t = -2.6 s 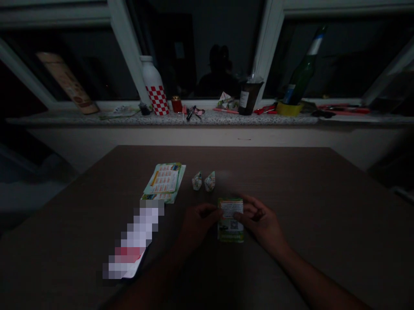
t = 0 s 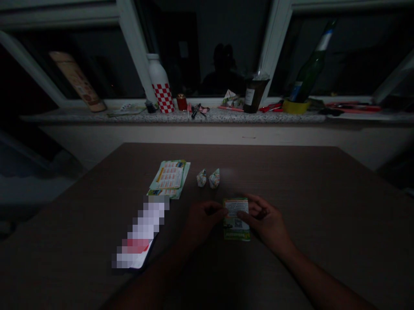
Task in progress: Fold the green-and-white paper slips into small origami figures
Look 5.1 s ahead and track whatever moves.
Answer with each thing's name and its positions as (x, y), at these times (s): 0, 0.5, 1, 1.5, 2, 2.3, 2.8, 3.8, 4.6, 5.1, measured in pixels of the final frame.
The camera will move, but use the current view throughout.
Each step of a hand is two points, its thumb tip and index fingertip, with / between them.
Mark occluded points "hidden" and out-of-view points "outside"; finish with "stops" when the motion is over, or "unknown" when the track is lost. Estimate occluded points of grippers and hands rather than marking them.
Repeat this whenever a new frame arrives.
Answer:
green-and-white paper slip: (236, 219) (237, 219) (237, 219) (237, 219) (237, 219) (238, 219) (237, 219) (233, 222) (234, 227) (234, 227)
left hand: (227, 210)/(226, 212) (227, 210)/(226, 213) (228, 211)/(226, 213) (227, 211)/(226, 214) (227, 211)/(226, 215) (228, 210)/(226, 214) (227, 211)/(226, 214) (223, 209)/(224, 212) (224, 218)/(227, 215) (223, 221)/(227, 221)
right hand: (239, 212)/(243, 197) (240, 212)/(242, 196) (240, 212)/(242, 196) (240, 212)/(242, 196) (240, 212)/(242, 197) (240, 211)/(242, 197) (240, 212)/(242, 196) (240, 215)/(241, 202) (240, 218)/(242, 202) (239, 221)/(242, 194)

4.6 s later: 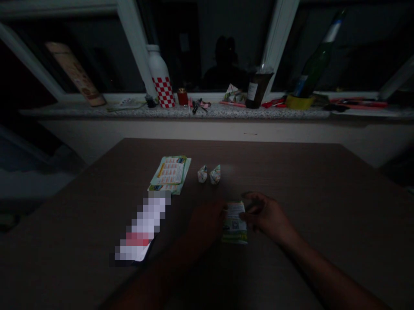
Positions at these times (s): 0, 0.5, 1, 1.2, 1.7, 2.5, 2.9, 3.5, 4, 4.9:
green-and-white paper slip: (234, 222) (234, 223) (236, 222) (237, 222) (237, 222) (238, 222) (238, 222) (240, 223) (240, 223) (244, 217)
left hand: (224, 213)/(227, 211) (223, 217)/(227, 216) (231, 222)/(234, 221) (231, 224)/(236, 223) (233, 224)/(236, 223) (232, 223)/(235, 224) (231, 223)/(235, 222) (239, 235)/(238, 223) (244, 249)/(240, 221) (236, 221)/(237, 219)
right hand: (240, 214)/(243, 198) (239, 216)/(243, 190) (244, 217)/(245, 196) (244, 216)/(252, 212) (244, 209)/(256, 207) (242, 210)/(257, 210) (246, 223)/(260, 220) (250, 230)/(257, 227) (253, 214)/(241, 204) (254, 223)/(250, 221)

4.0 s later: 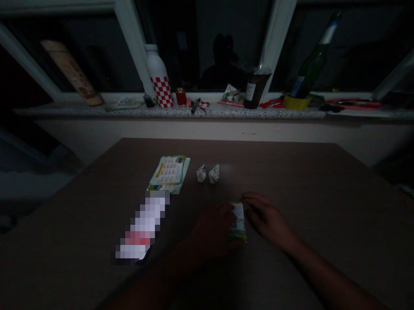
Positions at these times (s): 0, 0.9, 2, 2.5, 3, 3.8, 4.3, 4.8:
green-and-white paper slip: (238, 221) (242, 215) (242, 222) (238, 219) (237, 215) (245, 221) (246, 217) (245, 212)
left hand: (242, 246)/(238, 220) (234, 219)/(235, 218) (241, 228)/(242, 226) (230, 217)/(231, 216) (215, 207)/(217, 206) (240, 228)/(242, 229) (238, 227)/(239, 228) (233, 220)/(234, 220)
right hand: (251, 212)/(239, 203) (252, 221)/(248, 219) (247, 227)/(240, 228) (250, 228)/(245, 227) (256, 223)/(251, 223) (251, 222)/(251, 223) (261, 214)/(264, 219) (261, 216)/(263, 217)

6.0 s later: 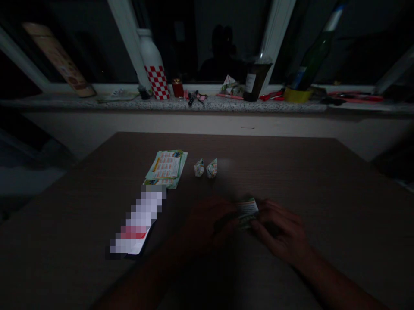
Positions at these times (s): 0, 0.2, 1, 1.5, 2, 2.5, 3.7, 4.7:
green-and-white paper slip: (246, 213) (244, 223) (241, 251) (239, 219) (241, 217) (237, 230) (241, 243) (241, 223)
left hand: (237, 223)/(240, 213) (238, 225)/(240, 209) (245, 231)/(238, 235) (226, 206)/(225, 207) (228, 213)/(233, 209) (235, 210)/(238, 216) (242, 228)/(248, 226) (240, 218)/(245, 217)
right hand: (252, 222)/(256, 227) (252, 225)/(260, 235) (257, 245)/(253, 248) (254, 214)/(253, 205) (251, 212)/(249, 212) (260, 225)/(252, 221) (247, 227)/(255, 239) (252, 222)/(248, 221)

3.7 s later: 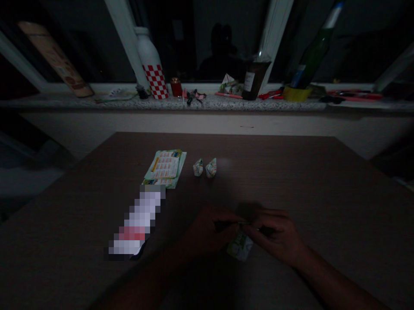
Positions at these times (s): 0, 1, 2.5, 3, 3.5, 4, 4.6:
green-and-white paper slip: (240, 243) (240, 223) (240, 223) (240, 224) (240, 214) (236, 212) (240, 212)
left hand: (241, 227)/(247, 226) (238, 217)/(244, 217) (239, 218)/(241, 218) (238, 218)/(241, 218) (235, 216)/(240, 215) (227, 207)/(231, 209) (234, 213)/(236, 214)
right hand: (246, 227)/(254, 239) (251, 221)/(247, 221) (251, 221)/(247, 222) (250, 224)/(248, 222) (252, 222)/(248, 221) (256, 218)/(251, 217) (254, 219)/(250, 218)

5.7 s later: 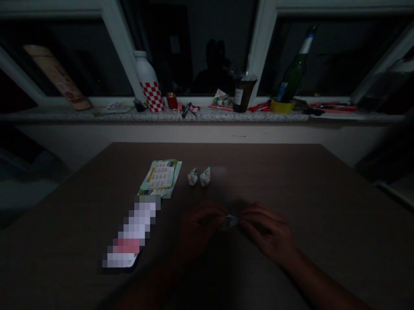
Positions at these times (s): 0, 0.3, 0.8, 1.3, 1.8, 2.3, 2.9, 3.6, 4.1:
left hand: (224, 217)/(228, 219) (224, 215)/(226, 217) (222, 214)/(223, 215) (221, 213)/(224, 214) (222, 214)/(224, 214) (219, 215)/(221, 214) (219, 215)/(221, 214) (220, 216)/(218, 215) (220, 208)/(219, 212)
right hand: (244, 223)/(239, 221) (242, 223)/(235, 222) (241, 222)/(234, 220) (240, 220)/(235, 219) (240, 222)/(236, 223) (238, 222)/(234, 222) (239, 223)/(234, 224) (238, 224)/(235, 227) (234, 220)/(234, 227)

